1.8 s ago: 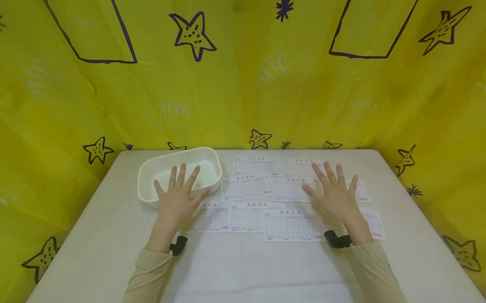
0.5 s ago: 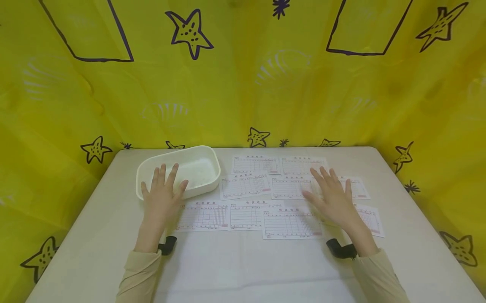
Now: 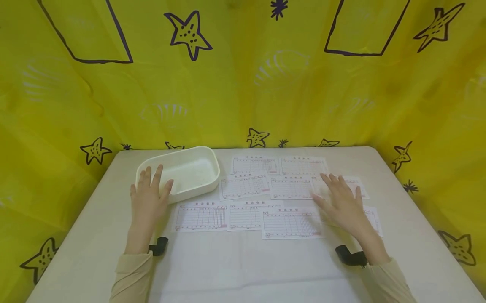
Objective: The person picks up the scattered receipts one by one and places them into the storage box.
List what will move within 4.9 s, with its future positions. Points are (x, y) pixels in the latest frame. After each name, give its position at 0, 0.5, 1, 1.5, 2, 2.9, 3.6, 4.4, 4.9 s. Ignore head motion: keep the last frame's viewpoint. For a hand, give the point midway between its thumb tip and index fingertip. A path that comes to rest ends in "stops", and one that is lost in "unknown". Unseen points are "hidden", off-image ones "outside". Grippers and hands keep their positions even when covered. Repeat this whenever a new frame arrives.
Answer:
white receipt with red print: (369, 217) (369, 217) (369, 217) (369, 217) (369, 217) (348, 215) (348, 214) (351, 211) (343, 202)
left hand: (168, 173) (153, 175) (143, 178) (140, 180) stops
right hand: (322, 185) (339, 190) (355, 197) (367, 206) (375, 213) (374, 218) (375, 216) (385, 203) (380, 193)

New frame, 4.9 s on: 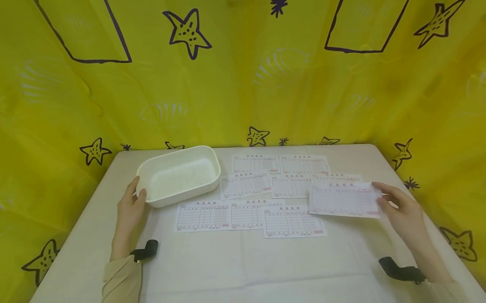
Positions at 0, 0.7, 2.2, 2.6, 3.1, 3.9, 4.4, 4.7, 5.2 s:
white receipt with red print: (345, 199) (305, 186) (229, 169) (212, 168) (199, 168) (182, 172) (183, 175) (184, 177) (184, 181)
right hand: (382, 190) (340, 177) (257, 159) (238, 156) (223, 155) (202, 155) (200, 156) (202, 156) (205, 159)

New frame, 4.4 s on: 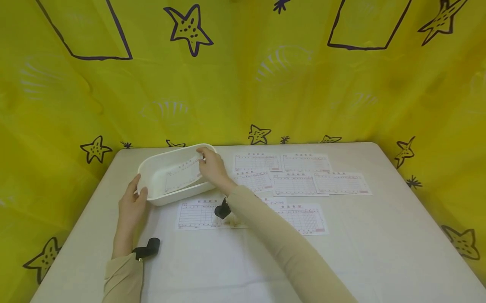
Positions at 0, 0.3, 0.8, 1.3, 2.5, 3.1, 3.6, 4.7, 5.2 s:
right hand: (202, 154) (203, 154) (206, 157) (222, 155) (289, 151) (329, 155) (351, 161) (359, 179) (359, 180)

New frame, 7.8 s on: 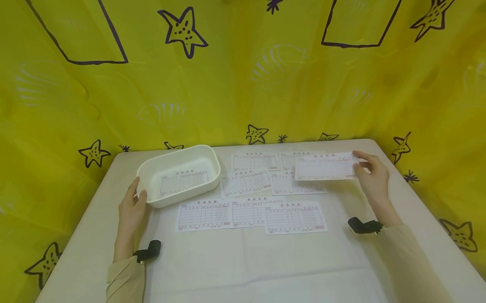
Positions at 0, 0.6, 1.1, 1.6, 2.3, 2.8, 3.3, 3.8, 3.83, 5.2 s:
white receipt with red print: (327, 167) (299, 168) (276, 163) (255, 159) (221, 162) (199, 167) (185, 168) (179, 173) (179, 174) (182, 181)
right hand: (360, 157) (331, 159) (308, 154) (285, 148) (248, 150) (225, 152) (207, 152) (197, 156) (197, 156) (203, 155)

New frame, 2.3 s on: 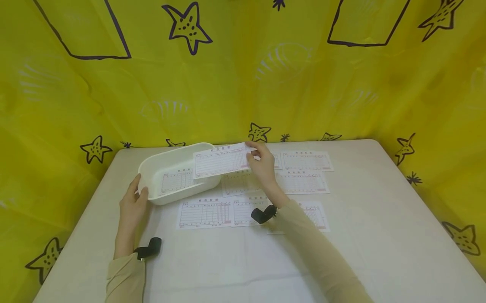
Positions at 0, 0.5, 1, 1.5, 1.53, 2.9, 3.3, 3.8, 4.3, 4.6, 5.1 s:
white receipt with red print: (222, 160) (201, 164) (187, 166) (181, 171) (181, 172) (184, 179) stops
right hand: (250, 148) (227, 150) (209, 150) (199, 153) (199, 153) (205, 152) (215, 153) (236, 157) (260, 164) (274, 166) (300, 164)

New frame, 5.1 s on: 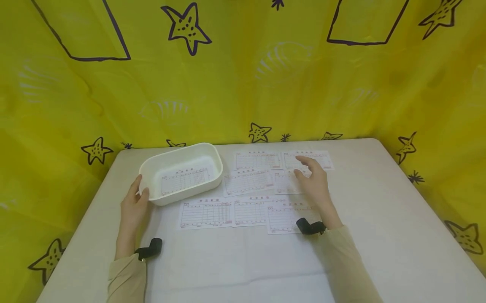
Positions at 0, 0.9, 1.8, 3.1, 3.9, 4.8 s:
white receipt with red print: (290, 182) (290, 182) (301, 181) (303, 180) (310, 170) (279, 160)
right hand: (300, 164) (318, 171) (322, 178) (330, 172) (342, 161) (315, 149)

